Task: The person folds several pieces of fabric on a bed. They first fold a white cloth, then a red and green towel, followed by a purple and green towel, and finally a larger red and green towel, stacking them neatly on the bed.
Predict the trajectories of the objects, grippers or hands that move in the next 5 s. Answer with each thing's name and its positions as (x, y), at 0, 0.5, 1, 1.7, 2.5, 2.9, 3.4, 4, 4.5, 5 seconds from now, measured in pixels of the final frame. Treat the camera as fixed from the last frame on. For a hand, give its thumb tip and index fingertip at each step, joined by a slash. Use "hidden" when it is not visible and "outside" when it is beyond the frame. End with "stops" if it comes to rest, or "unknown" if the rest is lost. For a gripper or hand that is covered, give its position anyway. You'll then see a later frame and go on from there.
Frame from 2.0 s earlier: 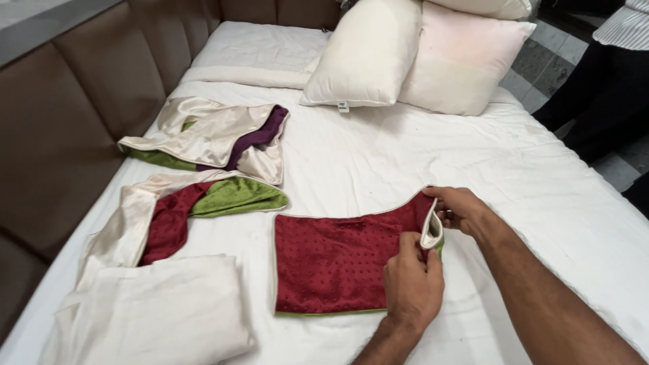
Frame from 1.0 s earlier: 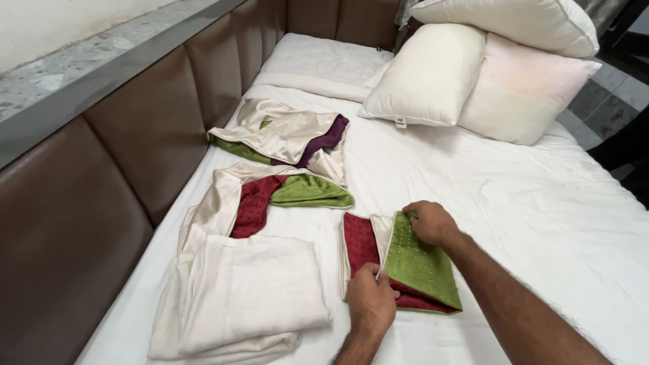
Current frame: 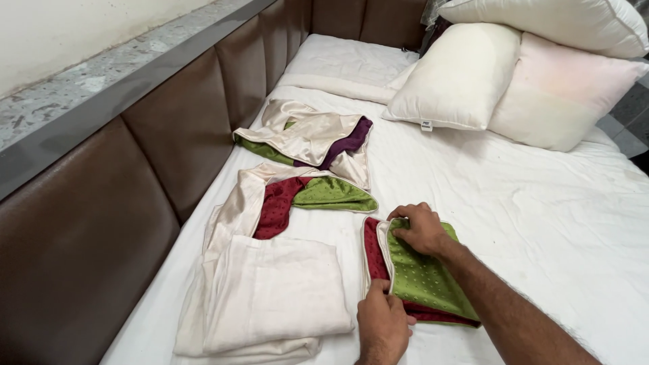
red and green dotted satin cloth: (418, 274) (411, 270) (418, 273) (403, 268) (406, 274) (411, 274) (411, 275) (412, 279) (421, 279) (428, 276)
left hand: (393, 296)/(394, 287) (384, 296)/(366, 280) (400, 255)/(383, 231) (388, 259)/(367, 228) (376, 257)/(367, 236) (379, 249)/(355, 229) (372, 255)/(363, 238) (375, 249)/(358, 239) (382, 268)/(376, 254) (384, 270)/(381, 248)
right hand: (394, 235)/(391, 222) (380, 224)/(382, 213) (378, 229)/(380, 220) (396, 252)/(404, 225) (446, 276)/(450, 262) (447, 268)/(445, 274) (451, 272)/(447, 270) (446, 266)/(441, 276) (456, 278)/(451, 267) (466, 285)/(459, 267)

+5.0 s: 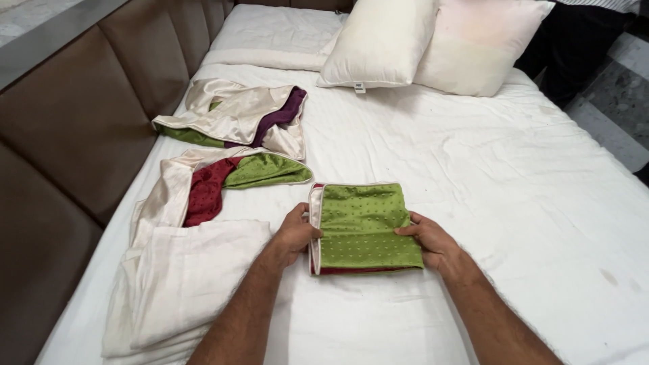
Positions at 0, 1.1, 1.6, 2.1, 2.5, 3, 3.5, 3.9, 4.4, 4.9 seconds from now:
red and green dotted satin cloth: (364, 228) (361, 247) (366, 249) (365, 248) (364, 245) (353, 217) (309, 200) (225, 235) (203, 254) (220, 256)
left hand: (320, 231)/(317, 210) (320, 219)/(328, 221) (343, 248)/(334, 227) (336, 229)/(316, 234) (323, 240)/(313, 225) (311, 202)/(306, 202) (258, 191)/(256, 177) (167, 233)/(169, 214) (137, 263)/(147, 233) (181, 191)/(173, 190)
right hand: (397, 230)/(393, 215) (404, 240)/(407, 235) (389, 241)/(399, 235) (406, 235)/(404, 236) (400, 243)/(400, 239) (391, 210)/(391, 214) (354, 190)/(357, 199) (270, 218)/(276, 223) (256, 236)/(264, 237) (270, 205)/(273, 211)

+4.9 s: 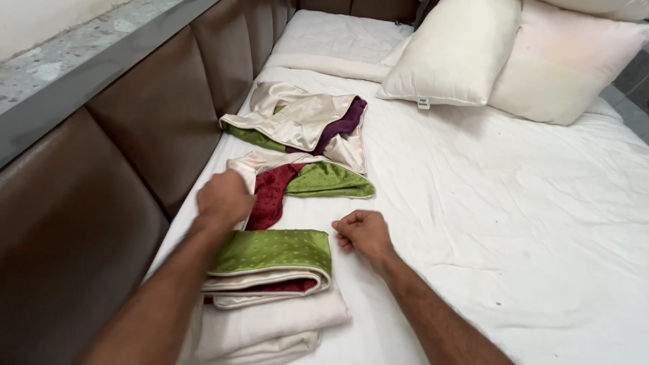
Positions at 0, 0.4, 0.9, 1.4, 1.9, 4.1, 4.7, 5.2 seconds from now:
purple and green satin cloth with cream back: (299, 124) (299, 124) (299, 124) (298, 123) (302, 120) (449, 258) (455, 254) (451, 251)
left hand: (249, 198)/(241, 195) (281, 174)/(270, 176) (314, 165)/(306, 169) (303, 156)/(305, 146) (312, 150)/(315, 144) (460, 355)/(456, 346) (406, 251)/(403, 254) (378, 221)/(372, 219)
right hand: (334, 223)/(335, 229) (344, 195)/(349, 195) (349, 183)/(354, 187) (350, 190)/(355, 193) (360, 181)/(359, 183) (585, 231)/(586, 237) (609, 284)/(605, 298) (576, 247)/(572, 237)

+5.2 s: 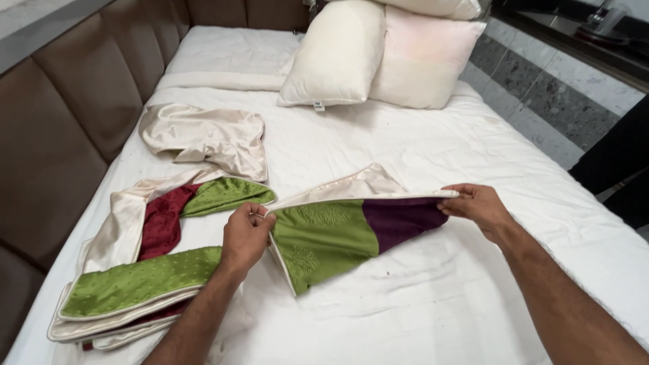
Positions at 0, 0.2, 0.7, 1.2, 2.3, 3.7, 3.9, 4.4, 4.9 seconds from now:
purple and green satin cloth with cream back: (353, 228) (354, 229) (349, 223) (329, 212) (334, 215) (344, 241) (346, 242) (347, 229) (343, 223)
left hand: (272, 217)/(268, 217) (268, 215)/(264, 217) (262, 210)/(257, 218) (241, 199)/(237, 205) (256, 205)/(244, 213) (260, 216)/(254, 221) (260, 215)/(249, 217) (258, 201)/(254, 203) (257, 191)/(252, 194)
right hand: (445, 200)/(443, 192) (441, 191)/(443, 197) (423, 179)/(422, 183) (386, 157)/(389, 166) (386, 170)/(396, 177) (422, 230)/(422, 243) (423, 232)/(425, 234) (423, 209)/(425, 211) (416, 206)/(419, 208)

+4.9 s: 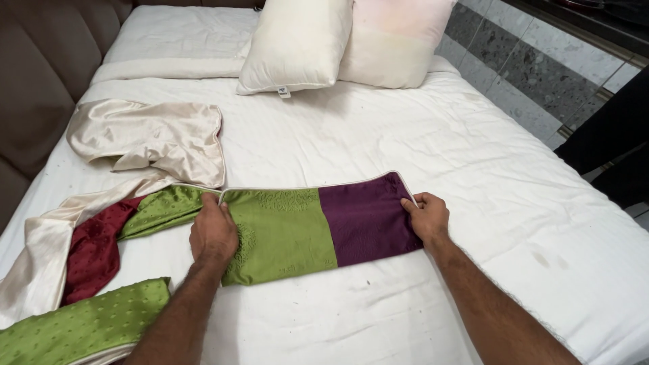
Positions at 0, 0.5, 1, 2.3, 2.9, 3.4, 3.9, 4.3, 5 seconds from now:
purple and green satin cloth with cream back: (324, 229) (323, 228) (328, 235) (338, 243) (337, 246) (335, 247) (336, 248) (304, 253) (301, 244)
left hand: (223, 203)/(217, 206) (228, 210)/(216, 211) (231, 221)/(218, 214) (236, 235)/(230, 243) (235, 241)/(225, 244) (344, 247)/(333, 222) (347, 249)/(336, 226) (300, 218)/(316, 224) (294, 206)/(283, 209)
right hand: (404, 203)/(407, 205) (402, 201)/(406, 206) (408, 210)/(415, 216) (418, 222)/(422, 231) (417, 221)/(422, 227) (417, 232)/(419, 232) (407, 214)/(402, 212) (326, 227)/(334, 213) (295, 293)/(290, 268)

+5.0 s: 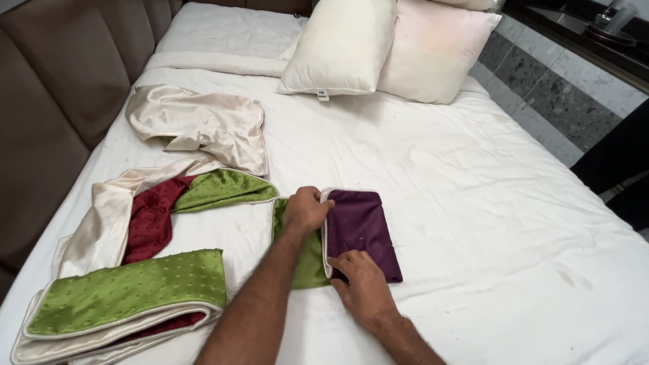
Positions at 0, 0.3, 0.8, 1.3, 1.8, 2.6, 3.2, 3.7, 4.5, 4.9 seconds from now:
purple and green satin cloth with cream back: (343, 238) (336, 238) (314, 238) (319, 242) (319, 242) (328, 247) (333, 251) (333, 252) (339, 250) (348, 268)
left hand: (334, 203)/(321, 205) (309, 200)/(304, 202) (274, 201)/(268, 198) (327, 213)/(331, 195) (347, 231)/(342, 201) (289, 238)/(283, 215) (289, 249)/(285, 244) (289, 246)/(290, 239) (292, 252)/(293, 235) (300, 250)/(301, 245)
right hand: (332, 284)/(329, 260) (317, 278)/(315, 259) (270, 283)/(269, 260) (320, 266)/(321, 256) (357, 287)/(347, 274) (359, 242)/(374, 239) (369, 246)/(365, 242) (373, 256)/(363, 243) (374, 253)/(364, 240) (388, 251)/(378, 241)

